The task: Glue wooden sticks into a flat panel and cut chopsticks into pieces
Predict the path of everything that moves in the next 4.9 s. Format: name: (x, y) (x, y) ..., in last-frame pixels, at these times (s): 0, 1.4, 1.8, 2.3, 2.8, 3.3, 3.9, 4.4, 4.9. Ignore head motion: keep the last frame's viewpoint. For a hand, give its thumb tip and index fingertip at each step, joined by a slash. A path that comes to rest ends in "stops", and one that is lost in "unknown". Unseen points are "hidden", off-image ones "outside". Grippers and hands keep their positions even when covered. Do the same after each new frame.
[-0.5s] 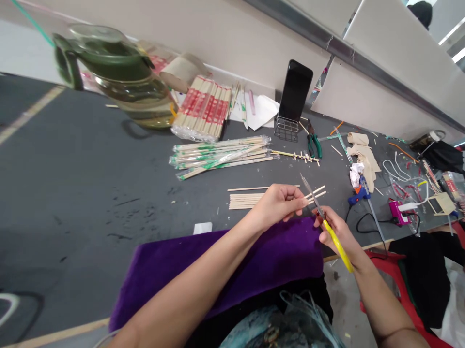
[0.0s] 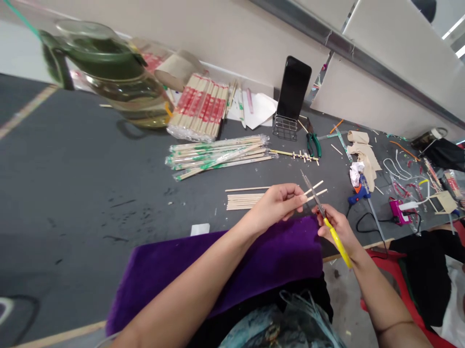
yellow-handled scissors: (325, 219) (317, 213) (317, 210) (317, 214) (317, 216) (317, 213) (315, 217) stops
single wooden chopstick: (299, 198) (283, 202) (283, 199) (282, 204) (283, 207) (282, 205) (285, 209) stops
pair of wooden chopsticks: (296, 203) (236, 180) (241, 181) stops
left hand: (313, 200)/(303, 206) (259, 178)/(263, 172) (294, 190)/(293, 185) (298, 196)/(300, 203) (300, 197)/(299, 208) (300, 196)/(298, 203) (301, 200)/(301, 208) stops
right hand: (315, 231)/(312, 214) (307, 219)/(307, 208) (307, 218)/(308, 207) (306, 223)/(307, 210) (305, 228)/(307, 215) (309, 220)/(307, 214) (308, 224)/(306, 214) stops

